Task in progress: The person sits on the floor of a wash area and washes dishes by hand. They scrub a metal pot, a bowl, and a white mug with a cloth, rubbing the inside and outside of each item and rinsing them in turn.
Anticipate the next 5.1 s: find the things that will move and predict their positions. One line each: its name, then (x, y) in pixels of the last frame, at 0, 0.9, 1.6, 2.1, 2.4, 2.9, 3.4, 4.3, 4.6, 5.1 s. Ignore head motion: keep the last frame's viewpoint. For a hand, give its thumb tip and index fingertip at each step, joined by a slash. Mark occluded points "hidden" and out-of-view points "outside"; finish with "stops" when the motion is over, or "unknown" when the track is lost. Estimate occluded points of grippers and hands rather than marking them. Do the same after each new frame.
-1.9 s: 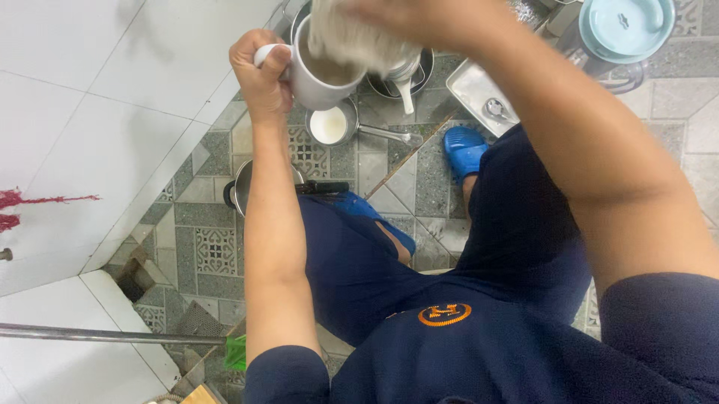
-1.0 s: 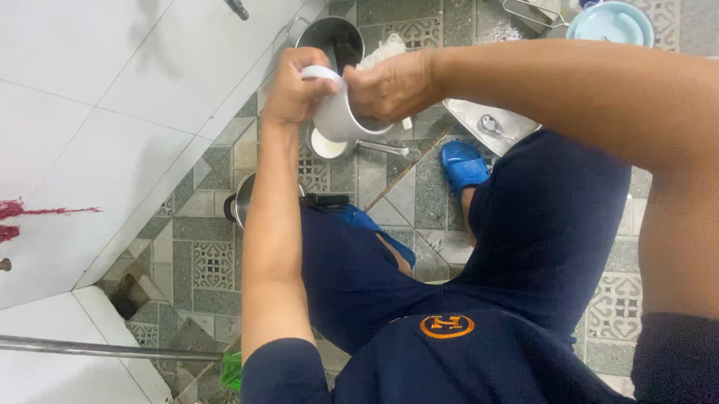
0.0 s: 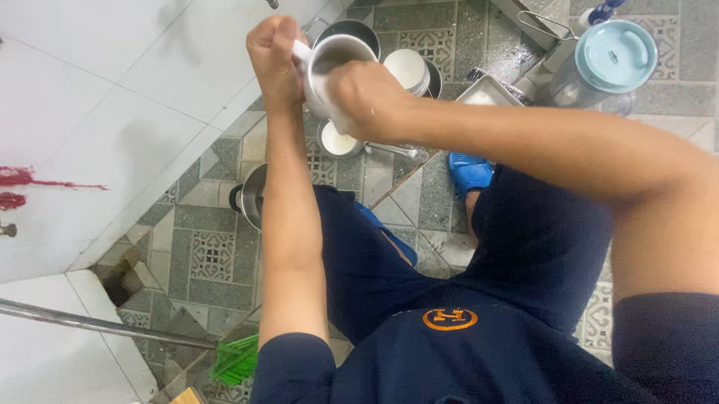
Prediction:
white mug: (335, 71) (320, 57) (330, 74) (334, 50) (328, 59) (346, 69) (338, 55) (315, 93) (334, 78) (338, 60)
off-white mesh dishcloth: (330, 99) (361, 48) (381, 70) (348, 68) (336, 77) (347, 87) (350, 81) (347, 40) (330, 103) (340, 82)
left hand: (288, 21)/(293, 48) (260, 22)/(267, 48) (294, 34)/(288, 59) (308, 31)/(297, 64) (290, 28)/(286, 63) (327, 32)/(306, 64) (305, 22)/(293, 58) (255, 29)/(277, 59) (296, 29)/(293, 48) (311, 23)/(297, 60)
right hand: (335, 106)/(338, 97) (353, 9)/(353, 19) (348, 109)/(344, 96) (339, 30)/(335, 23) (338, 100)/(324, 77) (343, 105)/(330, 84) (335, 87)/(315, 51) (351, 68)/(353, 23) (355, 114)/(344, 104) (336, 45)/(323, 37)

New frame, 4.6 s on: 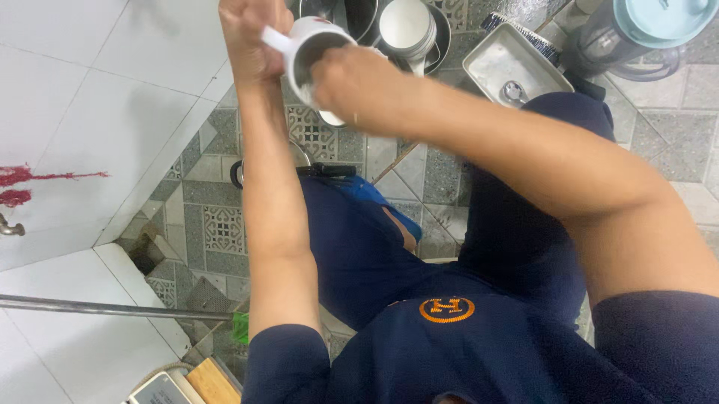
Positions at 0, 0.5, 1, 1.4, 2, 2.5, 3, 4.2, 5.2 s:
white mug: (315, 56) (318, 34) (331, 65) (340, 58) (322, 33) (330, 42) (324, 52) (329, 67) (334, 45)
off-white mesh dishcloth: (310, 90) (323, 59) (352, 34) (374, 14) (342, 57) (358, 68) hidden (334, 51) (374, 76)
left hand: (260, 4)/(264, 23) outside/(270, 37) (287, 2)/(288, 39) outside/(308, 17) outside/(287, 32) (324, 26)/(302, 52) (291, 2)/(277, 39) (258, 23)/(264, 42) (319, 15)/(295, 27)
right hand: (340, 100)/(327, 90) (314, 13)/(298, 4) (338, 87)/(321, 81) (366, 70)/(352, 61) (317, 11)/(301, 13) (332, 44)/(318, 41) (328, 65)/(321, 56) (344, 79)/(317, 48) (367, 69)/(363, 50)

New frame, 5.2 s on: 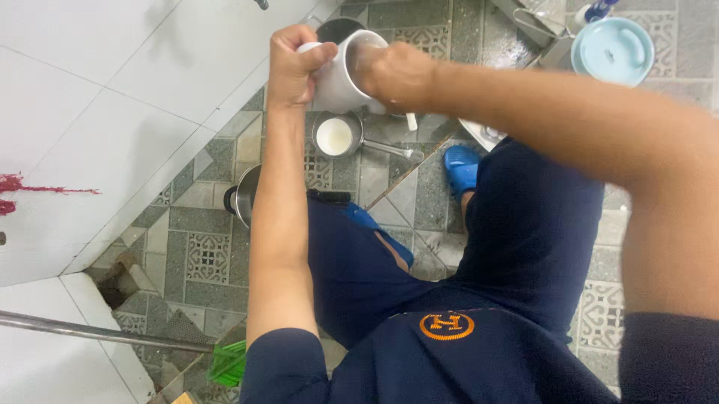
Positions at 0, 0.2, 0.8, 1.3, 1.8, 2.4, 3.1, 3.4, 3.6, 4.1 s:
white mug: (345, 73) (336, 71) (337, 88) (335, 95) (333, 87) (344, 95) (319, 84) (326, 87) (331, 96) (327, 101)
off-white mesh dishcloth: (376, 103) (355, 100) (354, 51) (356, 51) (359, 51) (365, 26) (353, 52) (394, 56) (362, 60) (342, 98)
left hand: (335, 46)/(312, 56) (312, 39)/(292, 55) (316, 50)/(302, 57) (308, 57)/(300, 64) (306, 53)/(295, 64) (308, 52)/(303, 63) (259, 53)/(268, 65) (269, 64)/(272, 74) (278, 68)/(276, 80) (278, 71)/(279, 82)
right hand: (371, 97)/(368, 80) (356, 104)/(354, 85) (359, 81)/(352, 78) (366, 89)/(357, 89) (362, 92)/(353, 84) (365, 74)/(357, 71) (364, 58)/(360, 55) (395, 34)/(397, 45) (379, 47)/(379, 50) (365, 110)/(346, 86)

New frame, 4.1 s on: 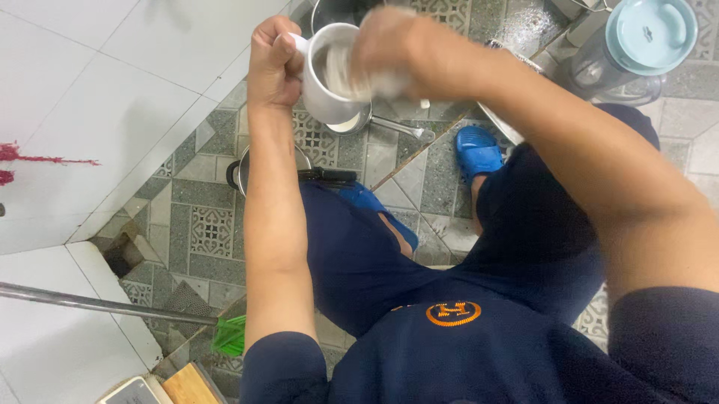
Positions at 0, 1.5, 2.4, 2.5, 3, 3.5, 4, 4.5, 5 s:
white mug: (336, 74) (328, 67) (346, 57) (343, 53) (359, 67) (364, 63) (352, 53) (372, 83) (350, 70)
off-white mesh dishcloth: (354, 72) (344, 31) (377, 119) (383, 103) (420, 6) (377, 132) (362, 69) outside (378, 88)
left hand: (284, 39)/(285, 51) (288, 18)/(285, 33) (327, 3)/(303, 40) (324, 2)/(303, 39) (352, 20)/(328, 35) outside/(327, 41) outside/(301, 30) (345, 18)/(336, 37) (304, 14)/(301, 38)
right hand: (378, 87)/(359, 59) (350, 75)/(340, 67) (344, 99)/(361, 78) (356, 83)/(358, 65) (381, 57)/(373, 50) (354, 91)/(356, 80) (381, 73)/(377, 63) (394, 58)/(390, 53) (377, 98)/(367, 73)

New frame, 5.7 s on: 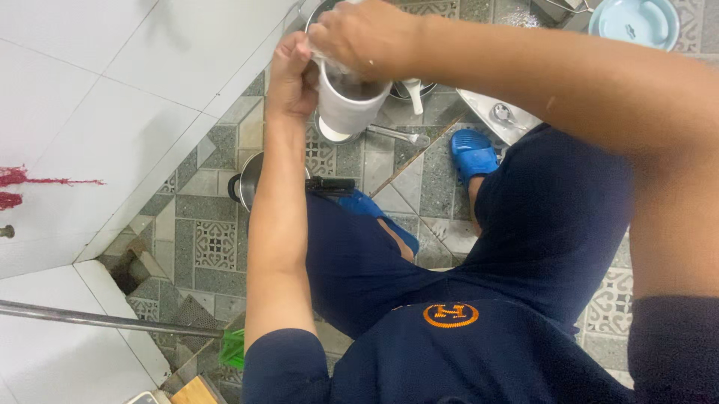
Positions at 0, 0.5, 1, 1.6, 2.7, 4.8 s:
white mug: (351, 95) (346, 68) (353, 68) (363, 72) (377, 67) (367, 58)
off-white mesh dishcloth: (335, 62) (344, 16) (340, 17) (360, 25) (366, 23) hidden
left hand: (299, 43)/(307, 51) (347, 48)/(321, 63) (349, 55)/(324, 67) (368, 60)/(341, 71) (376, 54)/(350, 64) (374, 65)/(345, 80)
right hand: (333, 58)/(328, 41) (337, 28)/(340, 12) (343, 29)/(335, 10) (358, 43)/(357, 27) (370, 46)/(367, 24) unknown

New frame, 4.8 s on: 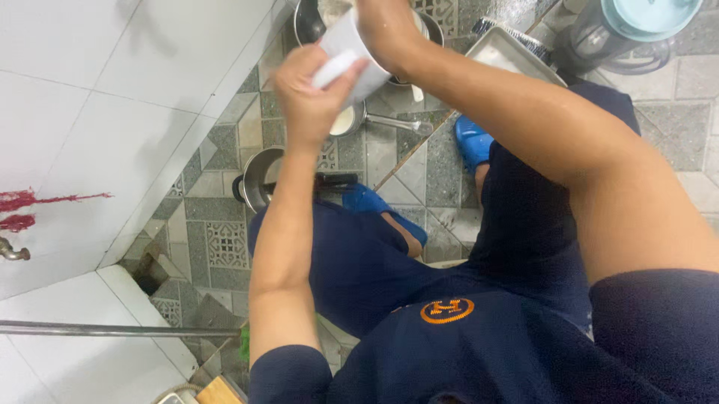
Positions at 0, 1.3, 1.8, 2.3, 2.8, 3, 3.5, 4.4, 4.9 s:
white mug: (353, 58) (314, 119) (330, 114) (333, 110) (329, 78) (334, 110) (342, 92) (281, 101) (288, 107)
off-white mesh dishcloth: hidden (324, 76) (344, 109) hidden hidden hidden hidden (339, 50) (297, 88)
left hand: (361, 66)/(332, 83) (243, 105)/(257, 96) (306, 98)/(296, 93) (341, 83)/(302, 88) (327, 61)/(296, 80) (328, 59)/(306, 84) (340, 51)/(317, 73) (221, 77)/(242, 84) (227, 70)/(242, 82)

